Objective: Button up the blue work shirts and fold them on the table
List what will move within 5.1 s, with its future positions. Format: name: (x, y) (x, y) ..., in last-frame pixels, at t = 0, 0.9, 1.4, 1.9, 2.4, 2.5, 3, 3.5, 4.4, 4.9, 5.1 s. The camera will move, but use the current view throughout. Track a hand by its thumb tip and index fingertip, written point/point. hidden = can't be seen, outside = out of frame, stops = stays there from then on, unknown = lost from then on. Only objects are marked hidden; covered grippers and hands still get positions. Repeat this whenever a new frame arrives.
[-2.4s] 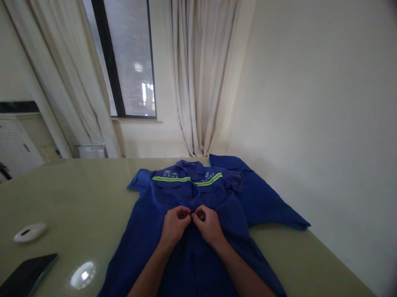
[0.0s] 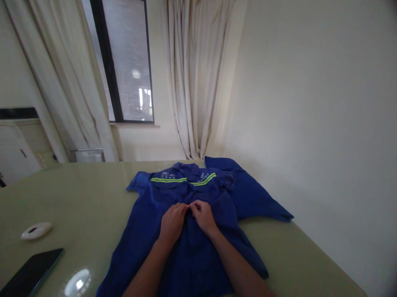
blue work shirt with reflective stripes: (188, 226) (187, 237) (186, 230) (188, 229) (191, 228) (190, 228) (187, 227) (192, 228) stops
right hand: (190, 204)/(188, 208) (212, 249)/(219, 247) (192, 201)/(189, 197) (192, 198)/(194, 193) (194, 193)/(191, 190) (193, 194)/(191, 190) (185, 204)/(188, 194) (197, 196)/(193, 194) (201, 195)/(204, 193) (196, 197)/(197, 195) (195, 197)/(196, 196)

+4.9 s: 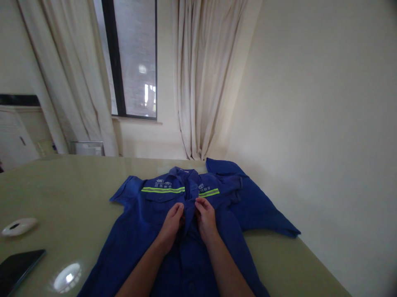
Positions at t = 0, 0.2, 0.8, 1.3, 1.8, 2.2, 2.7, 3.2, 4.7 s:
left hand: (186, 204)/(185, 212) (185, 203)/(185, 209) (188, 204)/(187, 209) (189, 204)/(189, 207) (191, 206)/(190, 204) (180, 208)/(182, 205) (180, 211)/(181, 213) (183, 211)/(188, 208) (181, 211)/(187, 210)
right hand: (195, 202)/(196, 199) (195, 202)/(195, 201) (193, 201)/(197, 199) (193, 200)/(195, 199) (192, 201)/(196, 200) (201, 198)/(201, 198) (195, 201)/(194, 200) (191, 210)/(187, 206) (188, 210)/(184, 209)

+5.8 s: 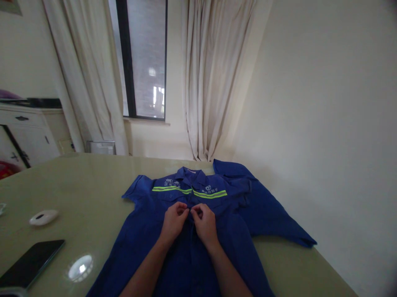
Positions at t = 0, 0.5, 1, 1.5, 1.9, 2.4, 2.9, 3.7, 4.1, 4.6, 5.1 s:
blue work shirt with reflective stripes: (191, 238) (192, 239) (192, 238) (187, 263) (183, 269) (186, 262) (189, 255) stops
left hand: (189, 209)/(188, 208) (189, 213)/(195, 209) (186, 210)/(189, 207) (175, 250)/(183, 239) (178, 223)/(183, 223) (182, 220)/(187, 217) (185, 210)/(187, 211) (185, 213)/(189, 215) (185, 212)/(189, 213) (185, 211)/(188, 212) (188, 209)/(190, 211)
right hand: (194, 210)/(192, 211) (194, 208)/(193, 210) (197, 210)/(193, 207) (198, 256)/(193, 241) (191, 226)/(192, 224) (198, 211)/(197, 210) (196, 212)/(193, 208) (193, 215)/(189, 215) (192, 216)/(188, 214) (192, 211)/(188, 211) (189, 214)/(189, 212)

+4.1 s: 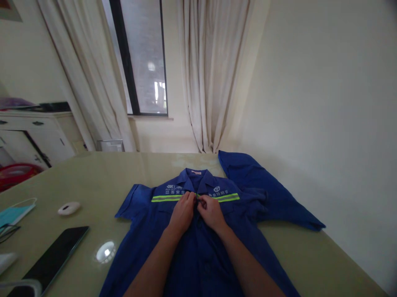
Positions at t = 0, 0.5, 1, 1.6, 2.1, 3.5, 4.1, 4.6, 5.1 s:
blue work shirt with reflective stripes: (197, 242) (197, 240) (197, 240) (196, 239) (197, 239) (198, 238) (197, 237) (197, 237) (197, 232)
left hand: (193, 201)/(197, 202) (192, 200)/(196, 200) (196, 198)/(197, 200) (195, 198)/(197, 198) (194, 198)/(195, 197) (193, 202)/(195, 204) (195, 202)/(196, 203) (195, 202)/(199, 196) (196, 202)/(198, 191)
right hand: (200, 204)/(195, 202) (199, 199)/(196, 200) (197, 202)/(196, 200) (198, 198)/(198, 200) (200, 199)/(197, 199) (199, 200)/(198, 200) (198, 199)/(196, 201) (202, 200)/(198, 195) (202, 193)/(203, 187)

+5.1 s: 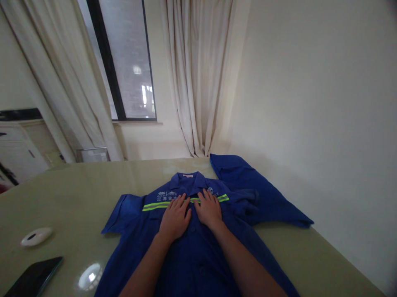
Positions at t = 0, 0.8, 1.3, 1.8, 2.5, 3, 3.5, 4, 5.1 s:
blue work shirt with reflective stripes: (193, 244) (192, 256) (192, 256) (192, 256) (193, 249) (193, 245) (195, 245) (193, 248) (190, 247)
right hand: (196, 200)/(197, 193) (203, 234)/(203, 221) (208, 224)/(208, 226) (211, 223)/(211, 225) (211, 222)/(213, 227) (211, 222)/(213, 227) (210, 222)/(213, 227) (210, 222)/(213, 227) (251, 198)/(257, 201)

